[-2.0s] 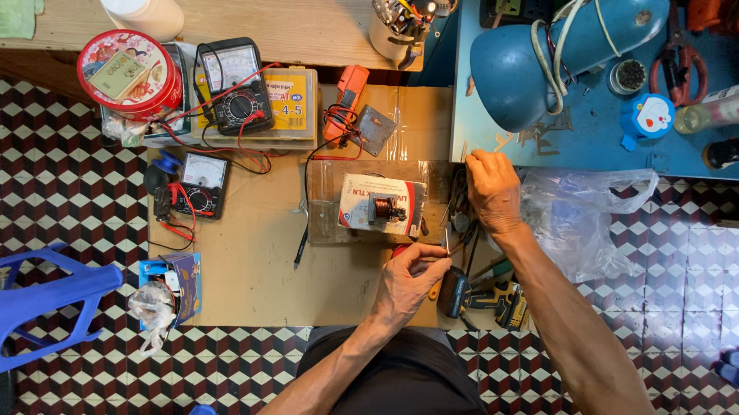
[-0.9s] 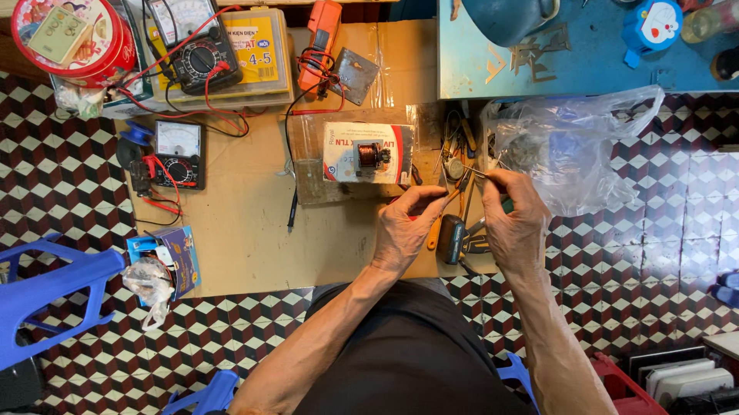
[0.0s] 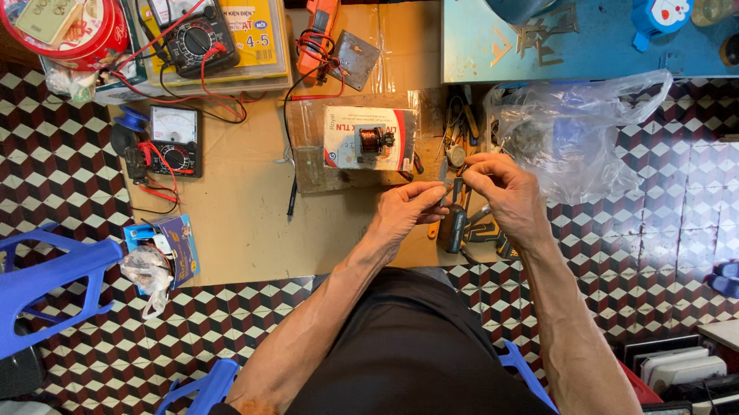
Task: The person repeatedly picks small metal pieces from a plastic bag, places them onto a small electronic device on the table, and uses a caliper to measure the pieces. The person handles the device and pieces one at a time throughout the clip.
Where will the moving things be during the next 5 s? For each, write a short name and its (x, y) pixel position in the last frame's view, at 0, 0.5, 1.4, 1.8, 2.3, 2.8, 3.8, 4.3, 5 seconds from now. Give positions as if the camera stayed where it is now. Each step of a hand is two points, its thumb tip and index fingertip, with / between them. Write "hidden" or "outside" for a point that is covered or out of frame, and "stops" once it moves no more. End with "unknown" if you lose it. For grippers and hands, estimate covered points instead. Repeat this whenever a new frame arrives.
thin grey metal strip: (449, 205) (446, 198) (442, 186) (441, 186) (438, 190) (437, 190) (440, 189) (442, 181) (434, 176)
thin metal lamination: (458, 187) (449, 192) (445, 182) (442, 184) (439, 186) (438, 187) (441, 185) (447, 177) (449, 175)
left hand: (437, 189)/(444, 188) (435, 197)/(445, 196) (431, 195)/(434, 186) (437, 202)/(439, 194) (432, 209)/(434, 201) (433, 211)/(435, 202) (438, 211)/(439, 202) (433, 196)/(433, 192) (428, 185)/(427, 183)
right hand: (470, 175)/(465, 177) (458, 183)/(452, 182) (465, 171)/(457, 167) (455, 170)/(451, 169) (454, 175)/(445, 175) (454, 174)/(444, 176) (454, 174)/(446, 173) (467, 177)/(451, 180) (463, 173)/(458, 171)

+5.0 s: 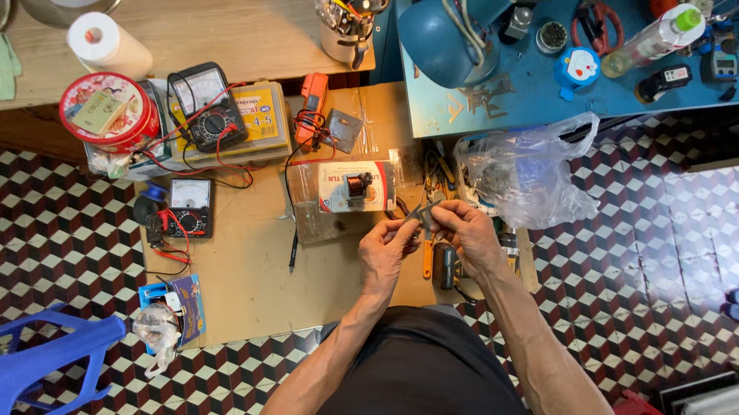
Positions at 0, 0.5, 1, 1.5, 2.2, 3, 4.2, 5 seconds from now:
thin grey metal strip: (416, 213) (407, 245) (416, 245) (419, 242) (439, 185) (427, 199) (404, 234) (356, 235)
thin metal lamination: (430, 212) (451, 117) hidden hidden hidden hidden hidden hidden
thin metal lamination: hidden hidden (494, 119) (487, 124) (445, 188) (431, 202) (407, 239) (358, 240)
left hand: (412, 221)/(411, 221) (404, 253)/(405, 252) (412, 254)/(413, 254) (415, 252)/(416, 251) (436, 196)/(434, 189) (426, 208)/(430, 204) (395, 237)/(403, 238) (346, 238)/(354, 232)
right hand: (441, 209)/(437, 208) (456, 112)/(450, 112) (484, 121)/(495, 113) (496, 125)/(497, 120) (459, 191)/(454, 191) (444, 201)/(440, 198) (412, 238)/(408, 228) (361, 242)/(362, 230)

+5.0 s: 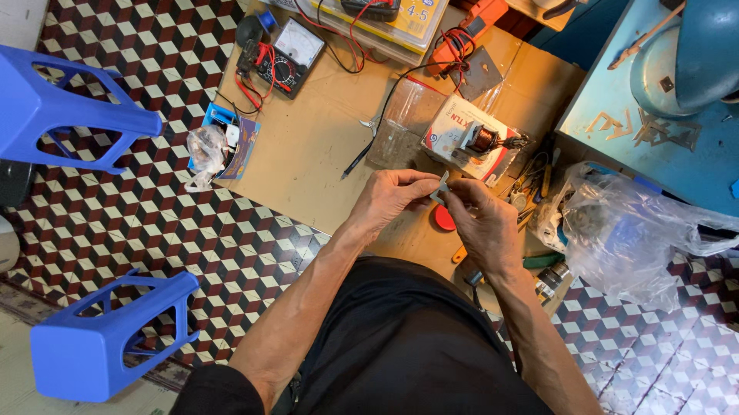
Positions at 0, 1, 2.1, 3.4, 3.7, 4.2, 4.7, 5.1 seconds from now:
thin grey metal strip: (441, 186) (444, 148) (467, 144) hidden hidden hidden hidden hidden
thin metal lamination: (440, 191) (446, 152) (466, 148) hidden hidden hidden hidden hidden
left hand: (431, 183)/(438, 181) (423, 147)/(427, 150) (456, 139)/(459, 143) (443, 161)/(450, 126) (435, 184)/(440, 156) (469, 227)/(473, 200) (478, 226)/(484, 202) (477, 228)/(482, 203)
right hand: (444, 196)/(451, 185) (471, 185)/(478, 174) (475, 172)/(501, 135) (490, 176)/(517, 145) (644, 171)/(642, 170) (666, 135)/(693, 131) (663, 142)/(688, 138) (650, 147)/(666, 148)

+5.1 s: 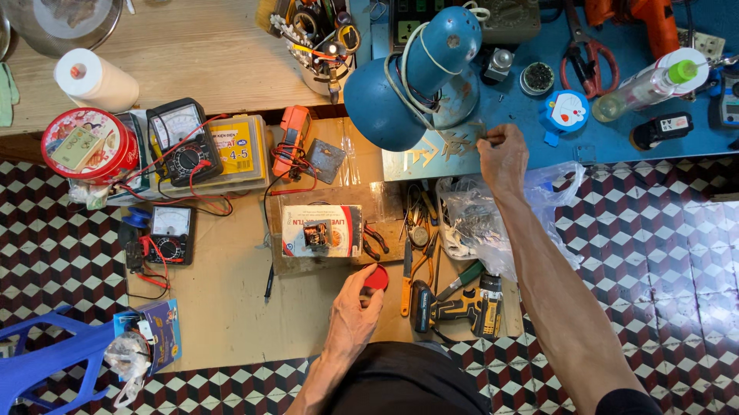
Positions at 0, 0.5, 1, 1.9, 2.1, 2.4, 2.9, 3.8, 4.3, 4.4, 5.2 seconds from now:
E-shaped metal lamination: (482, 131) (485, 142) (415, 238) (410, 243) (412, 249) (413, 251) (399, 247) (380, 244) (346, 223) (344, 225) (329, 230)
left hand: (379, 291)/(373, 266) (389, 285)/(384, 262) (411, 241)/(410, 219) (403, 241)/(417, 232) (402, 240)/(414, 231) (403, 242)/(413, 231) (399, 248)/(400, 224) (315, 273)/(305, 254) (320, 254)/(302, 209) (313, 250)/(305, 212) (308, 251)/(304, 215)
right hand: (479, 140)/(492, 133) (488, 150)/(492, 148) (417, 244)/(423, 241) (412, 249)/(418, 245) (413, 251)/(416, 242) (414, 252)/(418, 243) (413, 256)/(415, 246) (391, 251)/(388, 244) (357, 225)/(354, 224) (352, 224)/(350, 224) (333, 226)/(331, 216)

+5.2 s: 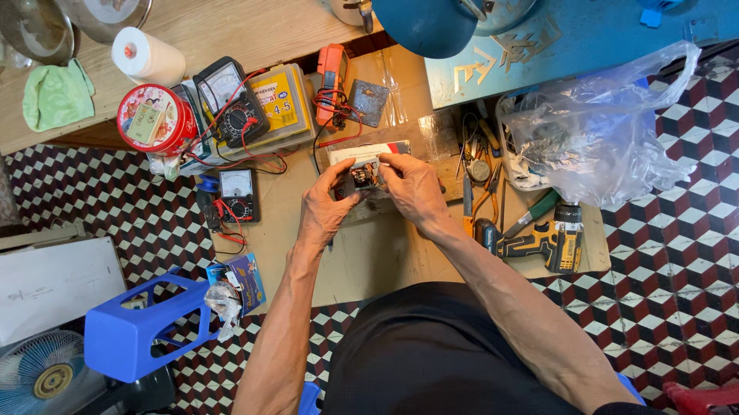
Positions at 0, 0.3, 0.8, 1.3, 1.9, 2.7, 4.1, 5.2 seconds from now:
thin metal lamination: hidden hidden hidden hidden (516, 52) (469, 140) (447, 175) (445, 188)
thin metal lamination: hidden hidden hidden hidden hidden hidden (512, 58) (467, 167)
left hand: (361, 195)/(352, 159) (362, 195)/(349, 153) (367, 193)/(356, 161) (378, 197)/(346, 152) (425, 229)/(385, 187) (463, 162)/(464, 148) (448, 185)/(449, 184) (438, 196)/(437, 187)
right hand: (383, 167)/(380, 157) (392, 177)/(384, 163) (387, 200)/(381, 165) (522, 76)/(527, 66) (500, 63)/(521, 41) (480, 134)/(472, 128) (510, 62)/(519, 54) (478, 166)/(480, 158)

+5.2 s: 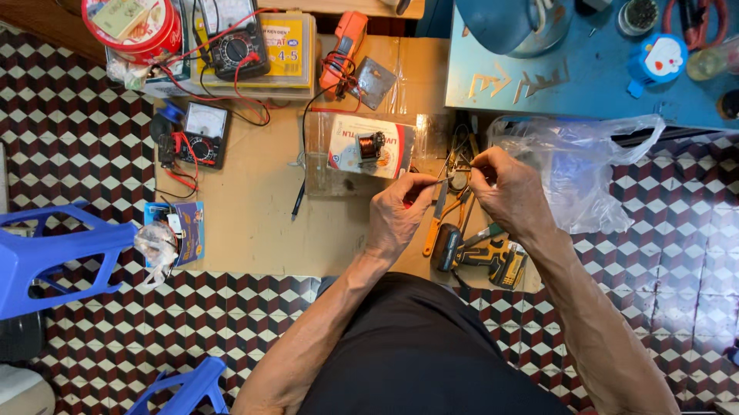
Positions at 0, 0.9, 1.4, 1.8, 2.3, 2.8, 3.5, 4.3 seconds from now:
thin metal lamination: (440, 181) (436, 193) (429, 194) (447, 172) (452, 135) (451, 131) (451, 144) (396, 213)
thin metal lamination: (463, 168) (447, 183) (435, 196) (451, 171) (455, 133) (456, 129) (455, 144) (398, 214)
left hand: (432, 187)/(432, 179) (428, 199)/(426, 195) (425, 201)/(419, 184) (436, 179)/(436, 171) (444, 148)/(441, 141) (440, 143)/(439, 129) (441, 148)/(438, 144) (389, 221)/(392, 216)
right hand: (474, 170)/(477, 163) (461, 189)/(459, 183) (448, 202)/(446, 193) (461, 179)/(457, 164) (458, 138)/(460, 125) (473, 134)/(466, 128) (471, 145)/(459, 141) (407, 213)/(399, 206)

